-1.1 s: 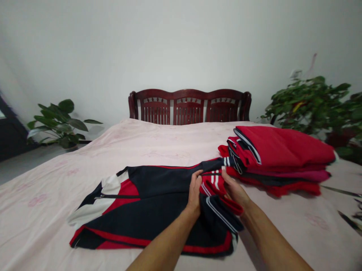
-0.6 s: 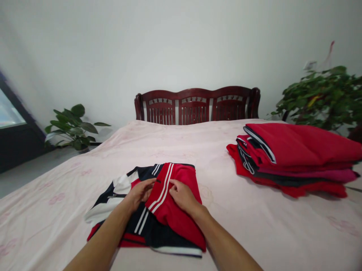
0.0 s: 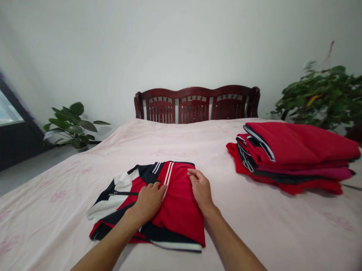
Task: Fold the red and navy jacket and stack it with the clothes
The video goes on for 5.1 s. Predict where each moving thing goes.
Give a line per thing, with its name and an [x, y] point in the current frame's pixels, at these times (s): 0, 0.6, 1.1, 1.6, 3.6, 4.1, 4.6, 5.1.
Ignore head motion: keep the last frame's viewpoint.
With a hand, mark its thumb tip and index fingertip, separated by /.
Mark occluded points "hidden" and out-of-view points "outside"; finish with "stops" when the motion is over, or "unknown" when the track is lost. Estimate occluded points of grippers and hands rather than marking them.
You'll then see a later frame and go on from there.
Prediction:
red and navy jacket: [156, 205] [160, 206] [179, 203] [160, 205] [236, 124] [270, 130] [299, 136] [299, 136]
right hand: [193, 176]/[189, 171] [182, 189]/[180, 178] [210, 165]/[204, 158] [159, 194]/[157, 183] [257, 105]/[247, 106] unknown

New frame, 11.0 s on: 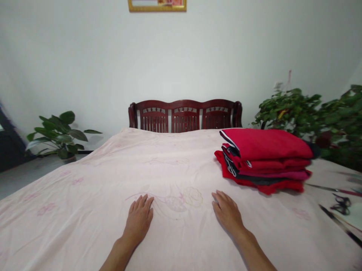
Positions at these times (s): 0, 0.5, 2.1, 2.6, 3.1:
red and navy jacket: [267, 144] [267, 144] hidden [174, 203] [176, 191]
left hand: [148, 208]/[153, 198] [148, 209]/[152, 198] [149, 207]/[152, 198] [145, 198]/[146, 189] [141, 194]/[141, 185]

